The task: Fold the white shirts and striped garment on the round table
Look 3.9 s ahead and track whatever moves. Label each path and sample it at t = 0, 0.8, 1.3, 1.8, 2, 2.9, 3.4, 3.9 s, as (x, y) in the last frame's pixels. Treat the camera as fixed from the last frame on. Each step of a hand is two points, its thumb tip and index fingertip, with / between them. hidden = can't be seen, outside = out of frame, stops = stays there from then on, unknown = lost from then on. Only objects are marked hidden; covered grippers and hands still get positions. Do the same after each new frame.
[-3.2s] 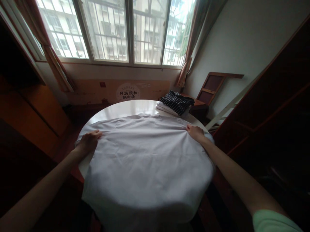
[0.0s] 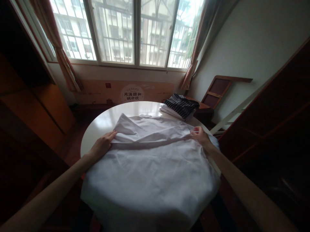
left hand: (108, 142)/(117, 132) (108, 142)/(117, 132) (104, 140)/(110, 137) (106, 139)/(106, 138) (106, 139)/(105, 138) (103, 141)/(105, 141) (105, 133)/(108, 132) (105, 133)/(108, 133)
right hand: (190, 131)/(193, 129) (216, 132)/(218, 127) (217, 167)/(216, 166) (219, 191)/(221, 195) (228, 203)/(227, 206) (197, 178)/(204, 179) (191, 180)/(197, 181) (200, 184)/(205, 188)

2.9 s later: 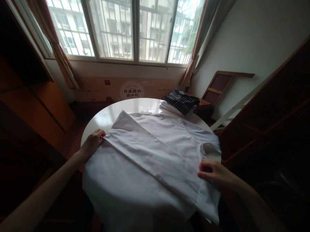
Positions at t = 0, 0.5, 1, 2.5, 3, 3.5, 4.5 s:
left hand: (103, 138)/(105, 138) (105, 130)/(108, 130) (105, 130)/(108, 130) (127, 122)/(125, 122) (123, 117)/(121, 118) (123, 114)/(122, 117) (124, 116)/(123, 117)
right hand: (197, 173)/(203, 175) (191, 175)/(196, 176) (199, 180)/(204, 183) (206, 180)/(214, 184) (212, 177)/(216, 182) (210, 173)/(213, 180) (215, 188)/(222, 196)

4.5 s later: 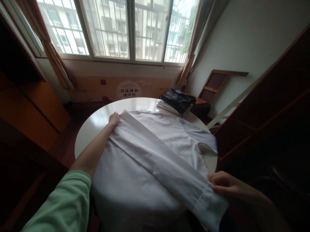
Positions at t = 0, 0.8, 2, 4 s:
right hand: (213, 187)/(220, 194) (208, 182)/(217, 187) (210, 173)/(213, 182) (206, 175)/(212, 178)

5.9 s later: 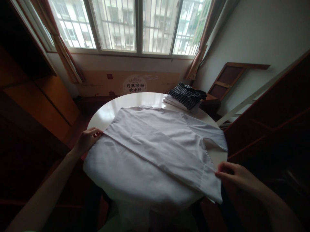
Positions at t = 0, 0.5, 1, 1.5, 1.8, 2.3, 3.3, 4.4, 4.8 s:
left hand: (102, 135)/(103, 135) (103, 135)/(103, 135) (102, 134)/(101, 135) (102, 133)/(103, 132) (102, 134)/(105, 132) (102, 135)/(105, 132) (102, 134)/(105, 132) (126, 126)/(126, 120) (152, 149)/(156, 138)
right hand: (213, 172)/(219, 176) (212, 172)/(215, 175) (212, 171)/(219, 178) (212, 174)/(218, 179) (210, 172)/(218, 181) (205, 195)/(207, 191) (203, 193)/(206, 199) (192, 172)/(185, 158) (191, 173)/(185, 158)

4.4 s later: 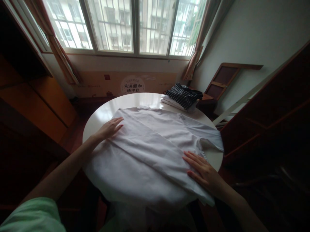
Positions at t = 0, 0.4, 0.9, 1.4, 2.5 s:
left hand: (122, 127)/(123, 121) (149, 149)/(153, 138) (164, 170)/(171, 158) (142, 132)/(142, 125) (121, 112)/(120, 109)
right hand: (188, 172)/(182, 158) (188, 172)/(182, 158) (159, 164)/(161, 145) (163, 174)/(165, 157) (164, 176)/(165, 158)

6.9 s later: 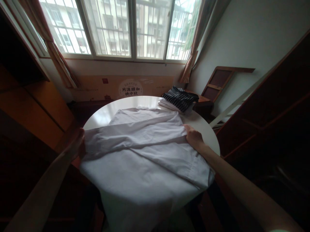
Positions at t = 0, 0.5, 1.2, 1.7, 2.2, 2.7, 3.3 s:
left hand: (89, 130)/(97, 138) (96, 148)/(93, 144) (89, 151)/(87, 151) (85, 153)/(88, 150) (89, 157)/(92, 154) (87, 156)/(91, 152) (85, 155)/(90, 152)
right hand: (189, 132)/(183, 128) (191, 132)/(188, 131) (191, 133)/(188, 132) (191, 133)/(188, 132) (192, 138)/(188, 137) (196, 140)/(193, 143) (178, 121)/(176, 118)

